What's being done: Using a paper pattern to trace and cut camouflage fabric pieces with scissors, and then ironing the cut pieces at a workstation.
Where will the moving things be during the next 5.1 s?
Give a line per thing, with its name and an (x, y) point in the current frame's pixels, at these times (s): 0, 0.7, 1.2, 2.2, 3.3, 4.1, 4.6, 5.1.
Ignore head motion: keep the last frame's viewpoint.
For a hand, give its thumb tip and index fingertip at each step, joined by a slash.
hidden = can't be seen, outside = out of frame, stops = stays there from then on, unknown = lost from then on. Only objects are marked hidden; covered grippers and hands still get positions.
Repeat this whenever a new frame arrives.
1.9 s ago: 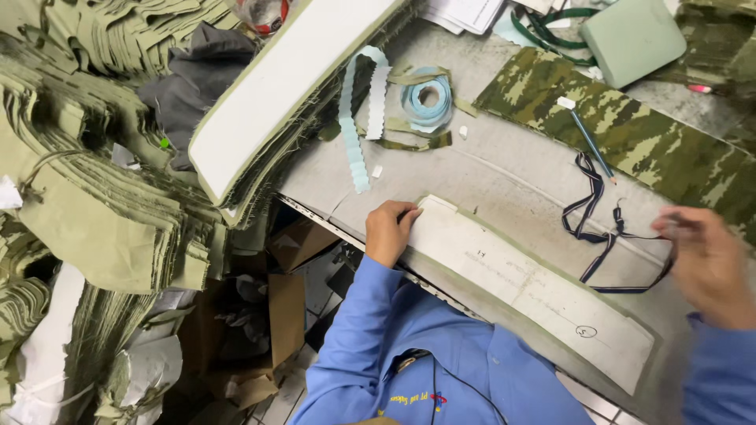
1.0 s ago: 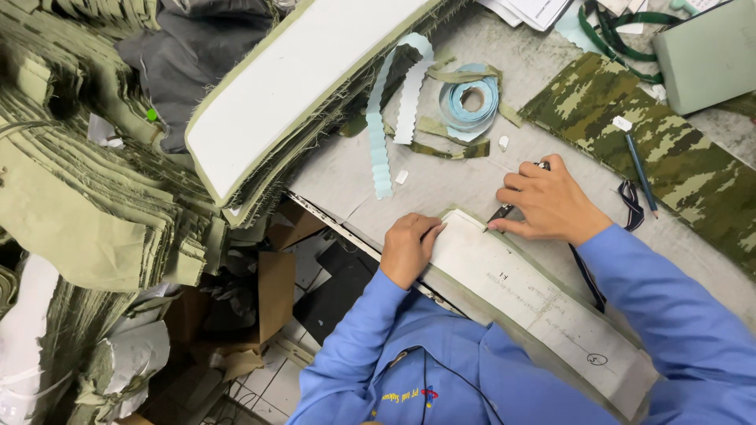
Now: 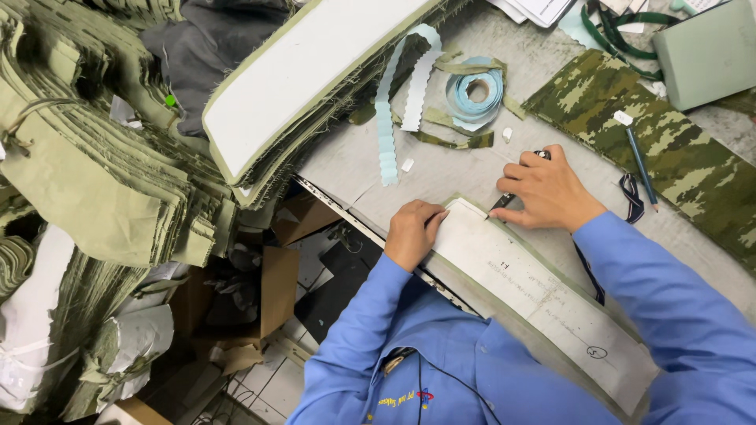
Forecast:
black thread snips with striped cord: (506, 198) (669, 320) (656, 326) (703, 328) stops
steam iron: hidden outside outside hidden (581, 294) (562, 276) outside outside
camouflage fabric piece with white backing: (548, 281) (548, 281) (548, 281) (513, 278) (485, 246) (496, 267) stops
left hand: (445, 219)/(444, 216) (582, 302)/(583, 289) (625, 277)/(637, 257) (615, 344)/(617, 340) (489, 232)/(506, 232) (485, 255)/(492, 222) (482, 244)/(487, 237) (556, 297)/(575, 278)
right hand: (493, 218)/(512, 197) (653, 342)/(678, 320) (645, 348)/(660, 325) unknown

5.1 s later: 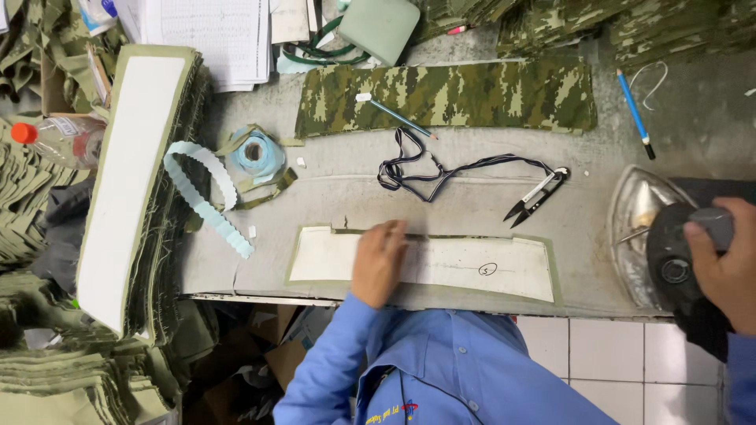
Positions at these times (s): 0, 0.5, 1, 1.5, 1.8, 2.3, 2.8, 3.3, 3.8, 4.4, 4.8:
black thread snips with striped cord: (537, 196) (537, 196) (537, 196) (537, 196) (533, 174) (524, 175) hidden hidden hidden hidden hidden
steam iron: (671, 250) (549, 269) (562, 284) (682, 240) (638, 233) stops
white paper pattern: (423, 261) (423, 261) (423, 261) (423, 261) (430, 259) (423, 256) (450, 180) (436, 180) stops
dark teal pencil: (402, 119) (402, 119) (402, 119) (402, 119) (402, 119) (391, 146) (407, 171) hidden hidden hidden (286, 180)
camouflage fabric piece with white backing: (423, 248) (423, 248) (423, 248) (423, 248) (423, 248) (423, 248) (434, 247) (427, 192) (497, 134) (432, 91) (432, 91)
left hand: (407, 251)/(404, 228) (465, 257)/(471, 247) (462, 264)/(473, 241) (420, 258)/(420, 240) (306, 267)/(296, 262) (286, 273)/(295, 281) (305, 255)/(291, 248) (358, 223)/(354, 204) (365, 124)/(363, 114) (225, 146)/(203, 146) (220, 159)/(217, 152)
right hand: (687, 239)/(709, 213) (537, 284)/(547, 253) (553, 298)/(558, 266) (642, 230)/(672, 186) (529, 190)/(534, 159) (406, 165)/(411, 157) (418, 176)/(409, 149) (393, 217)/(404, 203) (646, 127)/(643, 160) (593, 102)/(592, 102) (275, 175)/(264, 174)

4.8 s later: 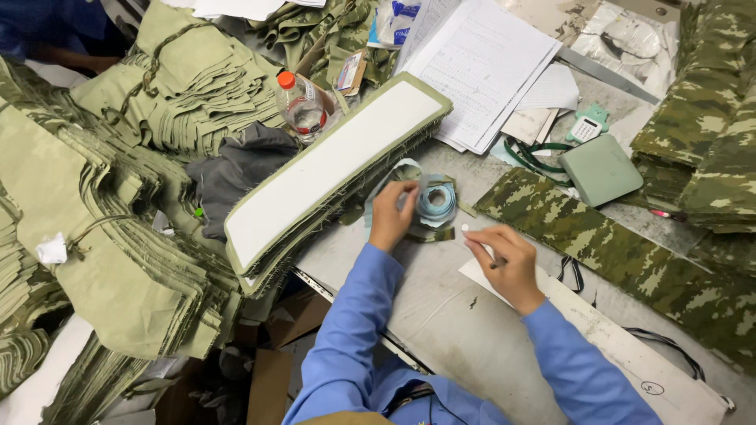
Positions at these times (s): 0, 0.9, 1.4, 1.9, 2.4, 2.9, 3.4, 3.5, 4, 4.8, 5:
white paper pattern: (593, 333) (593, 333) (593, 333) (593, 333) (593, 333) (593, 333) (593, 333) (593, 333) (591, 336) (540, 390) (541, 389)
dark teal pencil: (494, 260) (481, 250) (546, 241) (602, 237) (599, 242) (632, 251) (588, 282) stops
camouflage fabric piece with white backing: (333, 168) (333, 168) (333, 168) (341, 157) (339, 161) (337, 162) (484, 417) outside (541, 378) stops
small white sticker: hidden (463, 222) (561, 219) (561, 225) stops
left hand: (418, 198)/(419, 192) (457, 240)/(466, 235) (395, 186)/(394, 174) (295, 196)/(266, 188) (291, 199)/(265, 192) (289, 199)/(259, 189) outside/(496, 417) (499, 419)/(491, 401) (475, 281)/(472, 257) (427, 321)/(421, 316) (430, 323)/(424, 317)
right hand: (475, 246)/(472, 241) (468, 236)/(468, 227) (563, 234)/(562, 236) (565, 226)/(574, 231) (570, 225)/(577, 236) (590, 235)/(598, 235) outside/(543, 362) outside outside/(716, 422) outside outside

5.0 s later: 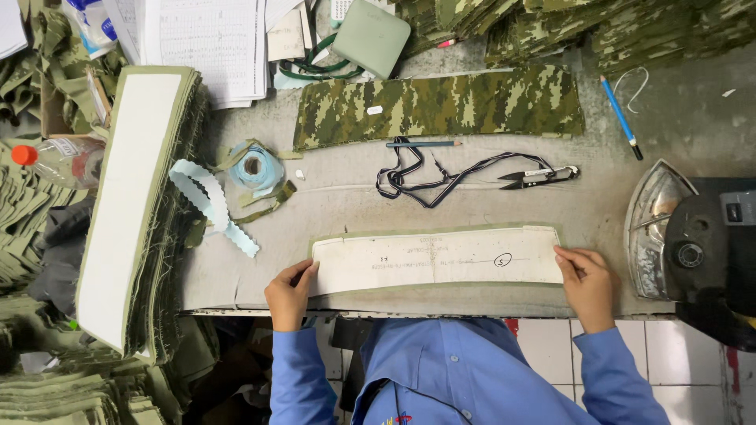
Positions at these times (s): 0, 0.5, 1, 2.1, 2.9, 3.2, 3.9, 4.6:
black thread snips with striped cord: (539, 177) (531, 167) (362, 215) (339, 221) (523, 204) (524, 203) (531, 159) (531, 159)
steam iron: (683, 242) (683, 242) (683, 242) (683, 242) (683, 242) (683, 242) (683, 242) (557, 257)
camouflage fabric piece with white backing: (435, 247) (435, 247) (435, 247) (435, 247) (435, 247) (435, 247) (430, 244) (417, 244)
left hand: (315, 272)/(313, 269) (316, 273)/(317, 269) (319, 269)/(319, 264) (314, 271)/(315, 265) (468, 242)/(467, 231) (504, 236)/(506, 233) (504, 247)/(510, 239) (487, 249)/(490, 240)
right hand: (561, 266)/(559, 255) (545, 184)/(532, 175) (365, 226)/(366, 212) (342, 238)/(344, 213) (523, 230)/(525, 197) (525, 231)/(526, 201) (701, 216)/(723, 206) (569, 271)/(588, 248)

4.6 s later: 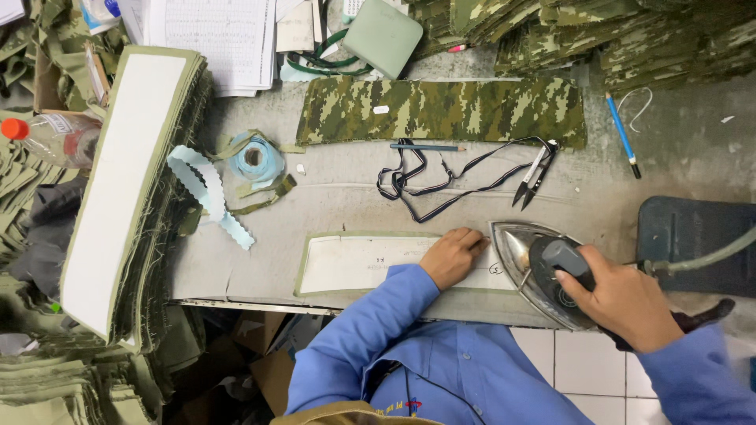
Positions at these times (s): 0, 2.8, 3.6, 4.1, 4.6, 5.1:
steam iron: (553, 272) hidden (648, 272) hidden hidden hidden
white paper pattern: (413, 260) (413, 260) (425, 211) (413, 206) stops
dark teal pencil: (428, 146) (428, 146) (428, 146) (425, 145) (402, 154) (382, 162)
camouflage fabric piece with white backing: (416, 249) (423, 268) (423, 268) (388, 278) (495, 218) (459, 109)
left hand: (483, 258)/(487, 250) outside (305, 246)/(281, 233) (301, 284)/(296, 293) (367, 239)/(367, 206) (357, 92)/(345, 87)

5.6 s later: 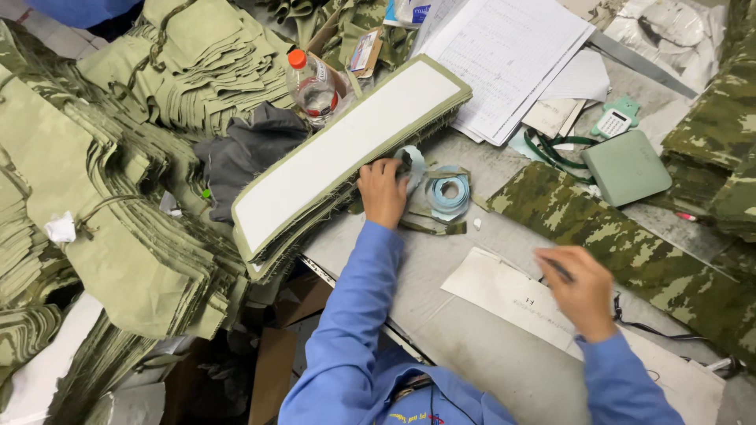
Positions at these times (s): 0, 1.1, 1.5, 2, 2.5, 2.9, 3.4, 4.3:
dark teal pencil: (559, 269) (473, 222) (542, 226) (616, 232) (608, 237) (608, 235) (575, 257) (572, 266)
camouflage fabric piece with white backing: (345, 151) (345, 151) (345, 151) (345, 151) (345, 151) (345, 151) (346, 144) outside
small white sticker: hidden (449, 213) (567, 215) stops
left hand: (409, 188)/(399, 169) (447, 230)/(448, 227) (411, 183)/(399, 166) (531, 248)/(539, 227) (529, 245)/(537, 226) (527, 243)/(536, 225) (319, 174)/(289, 164) outside
right hand: (549, 267)/(549, 262) (453, 223)/(454, 219) (571, 245)/(569, 227) (579, 220)/(588, 225) (582, 221)/(587, 227) (583, 223)/(587, 229) (586, 275)/(596, 258) outside

